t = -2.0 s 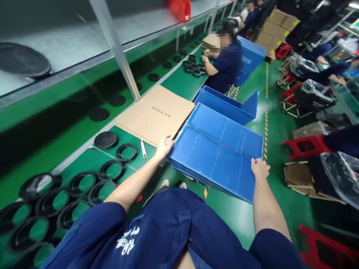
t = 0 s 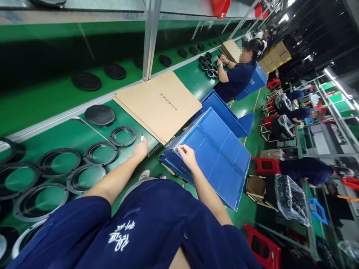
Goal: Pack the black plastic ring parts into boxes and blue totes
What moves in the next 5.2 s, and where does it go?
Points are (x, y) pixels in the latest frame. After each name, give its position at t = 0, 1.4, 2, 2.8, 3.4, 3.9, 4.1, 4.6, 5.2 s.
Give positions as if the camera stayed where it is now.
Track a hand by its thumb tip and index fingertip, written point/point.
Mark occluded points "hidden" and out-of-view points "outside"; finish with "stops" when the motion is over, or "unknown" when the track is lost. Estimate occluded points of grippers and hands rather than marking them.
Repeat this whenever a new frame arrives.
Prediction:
white utility knife: (142, 140) (213, 142) (214, 139) (250, 177) (249, 157) (246, 165) (241, 175) (240, 191) (255, 199)
left hand: (144, 147)/(145, 143) (192, 129)/(191, 126) (190, 126)/(189, 124) (216, 152)/(216, 145) (215, 151)/(215, 145) (217, 151)/(215, 145) (217, 150)/(215, 144) (221, 146)/(215, 144) (225, 155)/(223, 150)
right hand: (177, 148)/(176, 151) (214, 141)/(212, 143) (215, 141)/(212, 145) (252, 180)/(250, 177) (252, 161)/(249, 157) (250, 168)/(246, 164) (246, 178)/(243, 173) (246, 196)/(243, 188) (259, 204)/(257, 197)

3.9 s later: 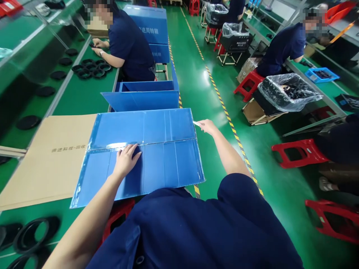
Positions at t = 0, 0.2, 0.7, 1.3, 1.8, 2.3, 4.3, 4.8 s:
blue corrugated plastic box: (141, 152) (141, 152) (141, 152) (141, 152) (141, 152) (141, 152) (139, 151) (136, 160)
white utility knife: (198, 124) (200, 139) (208, 155) (221, 153) (120, 149) (108, 128) (60, 204) (60, 204)
left hand: (140, 153)/(139, 145) (139, 152)/(139, 145) (139, 144)/(136, 146) (143, 153)/(142, 147) (100, 146)/(109, 148) (97, 130)/(98, 134) (82, 180)/(82, 172) (72, 177)/(75, 177)
right hand: (200, 125)/(196, 125) (202, 140)/(198, 137) (211, 158)/(205, 153) (219, 160)/(220, 150) (122, 173)/(118, 162) (125, 176)/(123, 170) (187, 152)/(198, 151) (150, 141)/(157, 145)

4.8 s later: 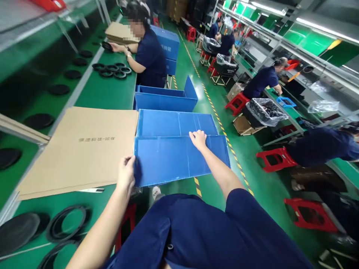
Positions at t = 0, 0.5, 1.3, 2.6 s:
blue corrugated plastic box: (179, 146) (193, 164) (182, 157) (191, 165)
right hand: (189, 132)/(191, 136) (220, 208)/(208, 200) (190, 163)/(186, 156) (242, 138)/(237, 137)

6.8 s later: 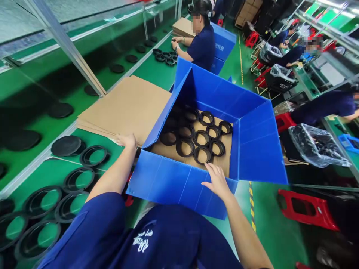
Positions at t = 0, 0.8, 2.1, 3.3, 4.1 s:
black plastic flanged ring: hidden outside outside (45, 177) (45, 177)
black plastic flanged ring: hidden outside outside outside (90, 132)
right hand: (204, 180)/(205, 165) (207, 175)/(211, 168) (66, 263)/(68, 261) outside (99, 140)/(99, 137)

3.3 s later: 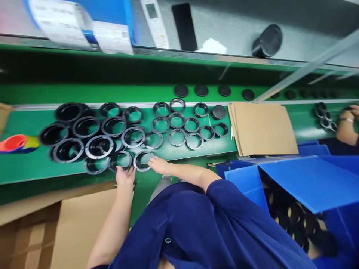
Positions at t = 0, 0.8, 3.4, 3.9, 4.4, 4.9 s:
black plastic flanged ring: (144, 161) (239, 114) (232, 115) stops
left hand: (118, 164)/(124, 161) (133, 166)/(130, 165) (162, 163)/(164, 157) (160, 161)/(162, 155) (158, 157)/(160, 156) (156, 160)/(160, 157)
right hand: (151, 168)/(150, 168) (236, 121)/(235, 120) unknown

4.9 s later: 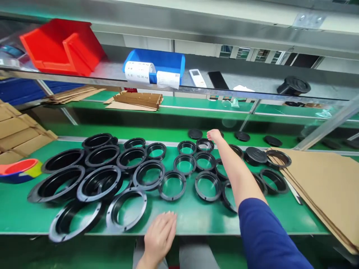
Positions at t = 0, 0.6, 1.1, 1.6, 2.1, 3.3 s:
round black vent cover: (195, 134) (194, 126) (188, 180) (184, 204) (186, 211) (194, 211)
left hand: (172, 223)/(178, 218) (171, 220)/(178, 212) (170, 196)/(179, 182) (162, 206)/(179, 192) (167, 205)/(186, 199) (175, 201)/(194, 197)
right hand: (207, 133)/(205, 134) (198, 125)/(202, 126) (202, 187)/(210, 189) (188, 224)/(200, 194) (198, 210)/(191, 201) (216, 220)/(202, 199)

